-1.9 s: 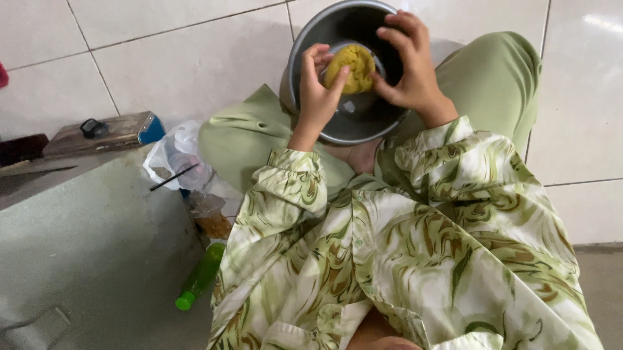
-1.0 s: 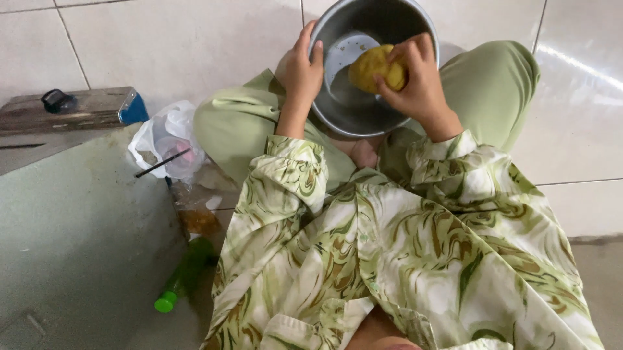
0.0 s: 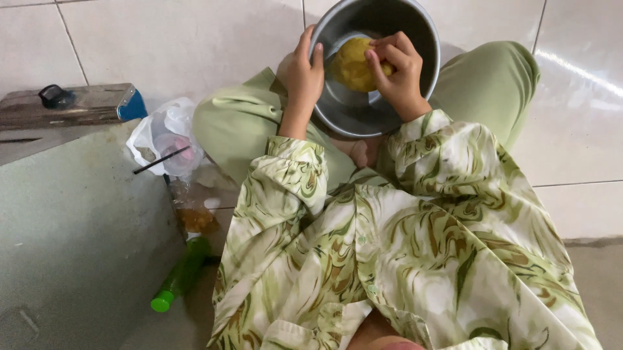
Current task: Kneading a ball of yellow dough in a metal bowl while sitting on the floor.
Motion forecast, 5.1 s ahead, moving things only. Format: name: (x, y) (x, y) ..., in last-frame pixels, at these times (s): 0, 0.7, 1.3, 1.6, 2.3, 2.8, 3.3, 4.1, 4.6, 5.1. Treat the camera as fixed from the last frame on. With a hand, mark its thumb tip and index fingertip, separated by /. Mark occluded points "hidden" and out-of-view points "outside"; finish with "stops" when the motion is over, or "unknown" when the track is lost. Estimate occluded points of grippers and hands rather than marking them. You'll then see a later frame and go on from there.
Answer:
yellow dough ball: (362, 64) (354, 71) (362, 84) (359, 71) (365, 78) (369, 58) (377, 69) (359, 68) (352, 60) (358, 74)
left hand: (319, 48)/(314, 26) (318, 47)/(313, 25) (320, 47)/(315, 29) (318, 48)/(315, 32) (318, 53)/(315, 36) (318, 50)/(311, 33) (317, 50)/(311, 31) (315, 51)/(309, 33) (319, 53)/(313, 36) (318, 54)/(312, 38)
right hand: (368, 52)/(375, 63) (347, 88)/(349, 48) (359, 112)/(338, 69) (339, 83)/(334, 49) (341, 83)/(330, 68) (353, 50)/(373, 14) (364, 86)/(382, 52) (378, 94)/(377, 56) (343, 87)/(354, 37) (353, 96)/(343, 49)

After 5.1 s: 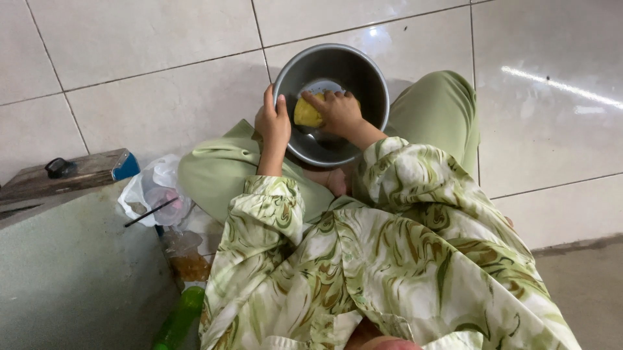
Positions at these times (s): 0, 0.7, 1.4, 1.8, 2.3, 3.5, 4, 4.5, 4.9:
right hand: (321, 128)/(305, 90) (323, 118)/(307, 93) (323, 132)/(305, 96) (315, 120)/(305, 86) (322, 122)/(326, 88) (327, 106)/(335, 89) (329, 125)/(329, 82) (318, 109)/(319, 73) (331, 135)/(310, 103)

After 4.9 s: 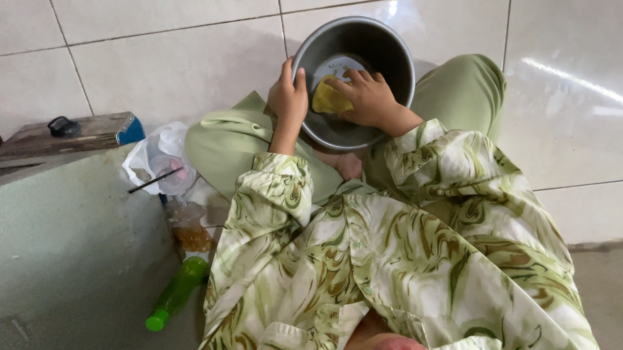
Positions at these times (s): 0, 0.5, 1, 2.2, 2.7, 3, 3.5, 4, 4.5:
yellow dough ball: (336, 97) (340, 89) (347, 81) (341, 77) (346, 75) (338, 92) (331, 95) (325, 98) (350, 100)
right hand: (346, 115)/(327, 79) (336, 106)/(334, 66) (337, 94)/(318, 66) (325, 84)/(334, 62) (349, 86)/(362, 67) (346, 119)/(349, 70) (346, 118)/(335, 79) (325, 120)/(314, 80) (348, 120)/(356, 81)

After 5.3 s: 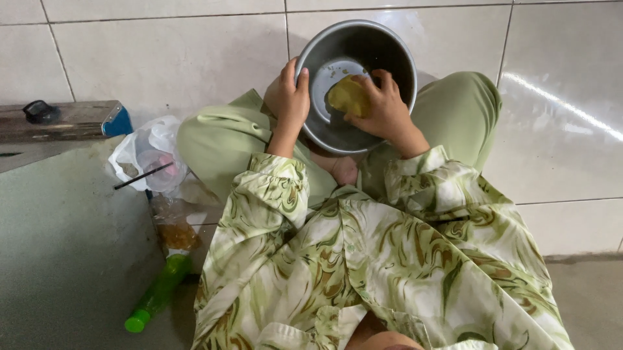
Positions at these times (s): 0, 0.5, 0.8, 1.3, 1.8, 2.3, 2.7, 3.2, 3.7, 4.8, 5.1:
yellow dough ball: (351, 97) (357, 90) (344, 93) (349, 89) (351, 89) (364, 76) (355, 96) (367, 82) (363, 94) (363, 91) (360, 82)
left hand: (304, 72)/(300, 58) (307, 74)/(303, 58) (306, 73)/(300, 57) (303, 74)/(301, 63) (307, 75)/(298, 60) (305, 75)/(298, 61) (349, 87)/(347, 60) (363, 101)/(375, 66) (372, 76)/(360, 54) (351, 61)/(357, 34) (358, 106)/(351, 61)
right hand: (351, 117)/(356, 77) (354, 95)/(364, 61) (349, 90)/(349, 55) (340, 93)/(342, 54) (340, 102)/(349, 86) (376, 52)/(388, 58) (385, 79)/(381, 69) (406, 59)/(414, 47) (405, 62)/(407, 49) (397, 65)/(409, 45) (401, 67)/(408, 47)

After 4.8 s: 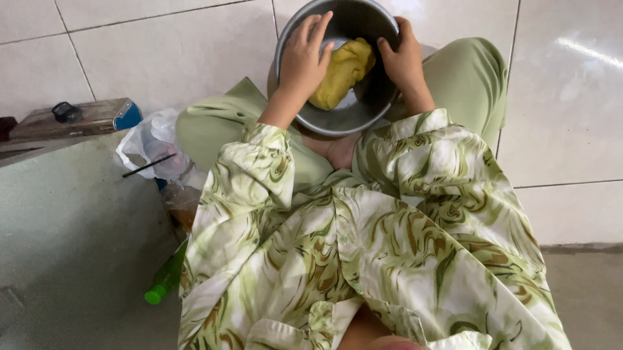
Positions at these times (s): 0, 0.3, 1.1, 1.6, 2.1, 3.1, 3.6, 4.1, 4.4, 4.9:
yellow dough ball: (341, 73) (349, 64) (338, 65) (336, 61) (332, 82) (336, 79) (338, 75) (334, 56) (324, 90) (330, 71)
round metal bowl: (339, 65) (338, 67) (341, 65) (341, 65) (341, 65) (341, 65) (341, 65) (344, 66) (351, 73) (351, 68)
left hand: (330, 43)/(330, 13) (352, 89)/(339, 43) (315, 91)/(324, 47) (331, 81)/(321, 50) (325, 104)/(322, 57) (315, 91)/(324, 58) (290, 61)/(299, 51) (280, 62)/(273, 36) (289, 63)/(281, 36) (288, 62)/(278, 34)
right hand: (383, 42)/(393, 19) (387, 43)/(393, 21) (350, 102)/(336, 48) (350, 70)/(357, 48) (349, 99)/(336, 52) (346, 84)/(332, 58) (326, 97)/(307, 68) (320, 66)/(329, 27) (313, 91)/(322, 58) (337, 90)/(347, 45)

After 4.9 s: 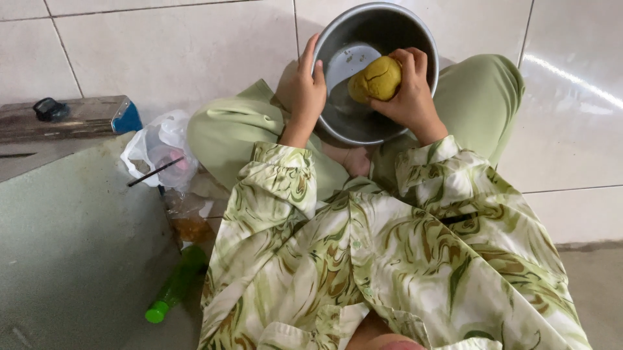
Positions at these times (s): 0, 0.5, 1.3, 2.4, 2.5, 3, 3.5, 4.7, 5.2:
yellow dough ball: (375, 80) (362, 66) (361, 93) (360, 68) (360, 69) (350, 83) (364, 114) (366, 86) (371, 79)
right hand: (374, 98)/(394, 54) (350, 40)/(366, 30) (353, 110)/(361, 89) (347, 94)/(372, 49) (343, 91)/(368, 36) (342, 99)/(343, 64) (353, 137)/(359, 99) (354, 107)/(365, 68) (364, 82)/(373, 51)

